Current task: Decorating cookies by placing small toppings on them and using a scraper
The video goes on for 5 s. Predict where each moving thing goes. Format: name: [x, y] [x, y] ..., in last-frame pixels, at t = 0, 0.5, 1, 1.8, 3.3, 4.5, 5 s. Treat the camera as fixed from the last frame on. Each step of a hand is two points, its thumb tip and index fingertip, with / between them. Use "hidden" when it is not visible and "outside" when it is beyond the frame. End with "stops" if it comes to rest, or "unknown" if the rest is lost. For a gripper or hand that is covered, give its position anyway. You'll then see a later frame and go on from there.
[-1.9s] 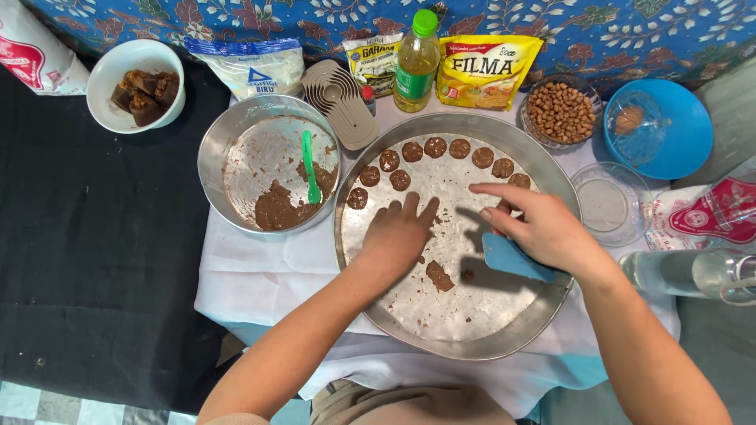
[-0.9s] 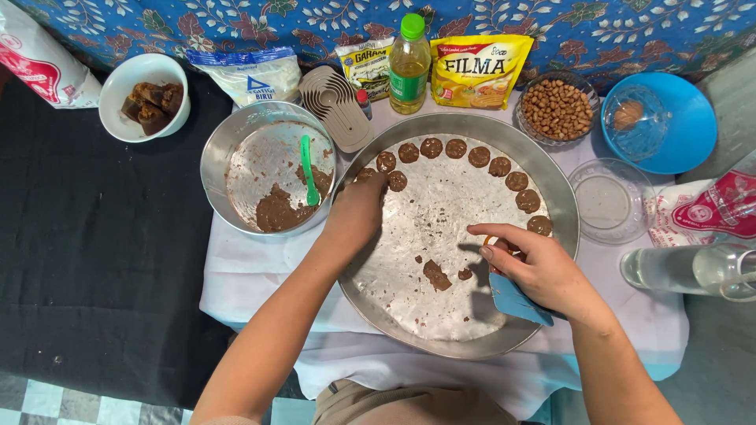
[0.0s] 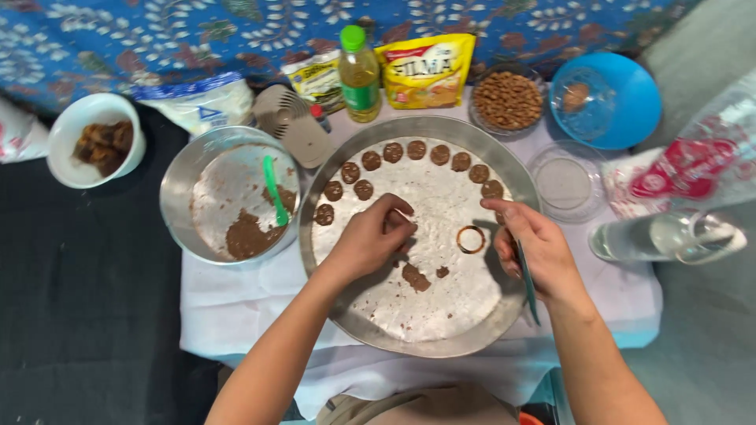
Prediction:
blue spatula scraper: [527, 283] [509, 317] [494, 346] [509, 399] [616, 130] stops
left hand: [410, 231]/[410, 214] [419, 275]/[425, 267] [395, 285]/[435, 272] [424, 294]/[439, 277] [393, 291]/[396, 249] [406, 286]/[402, 267] [407, 285]/[401, 271]
right hand: [511, 208]/[487, 201] [481, 237]/[467, 212] [507, 380]/[501, 367] [538, 393]/[533, 388] [444, 274]/[439, 265] [416, 292]/[420, 274] [416, 287]/[416, 278]

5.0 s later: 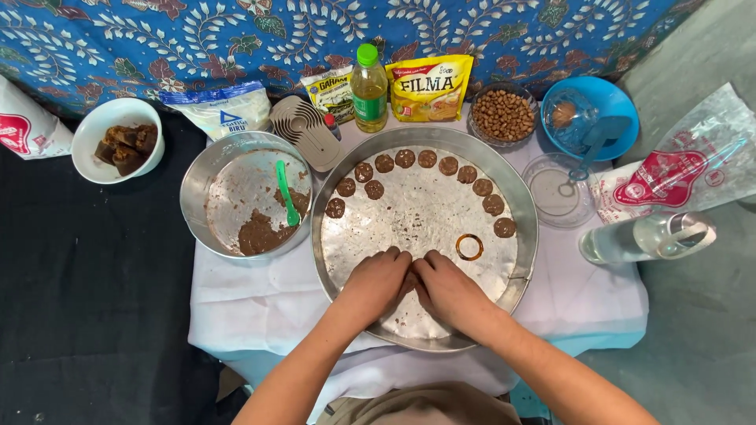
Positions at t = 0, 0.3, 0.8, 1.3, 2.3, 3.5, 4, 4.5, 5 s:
blue spatula scraper: [599, 139] [599, 139] [599, 139] [599, 139] [599, 139] [529, 121] [436, 206] [409, 190] [405, 212]
large brown dough scrap: [410, 279] [405, 278] [401, 281] [410, 272] [391, 269] stops
left hand: [410, 282]/[404, 270] [393, 263]/[395, 250] [391, 289]/[393, 278] [384, 275]/[393, 266] [392, 259]/[400, 237] [427, 209]/[424, 185] [416, 198]/[423, 193] [389, 261]/[383, 243] [389, 261]/[384, 241]
right hand: [418, 285]/[419, 276] [415, 288]/[415, 277] [408, 294]/[408, 275] [413, 278]/[414, 267] [425, 265]/[413, 262] [548, 203]/[538, 166] [436, 218]/[429, 198] [417, 193]/[408, 181] [412, 209]/[405, 207]

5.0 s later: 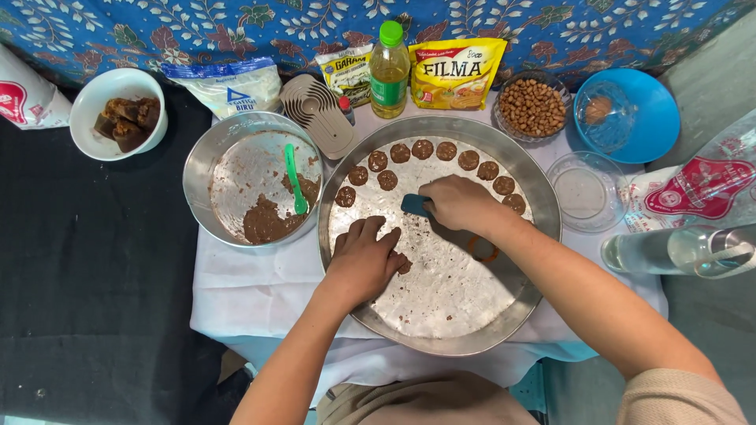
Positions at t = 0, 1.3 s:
blue spatula scraper: [421, 207] [439, 205]
right hand: [429, 204]/[420, 201] [444, 207]/[437, 205]

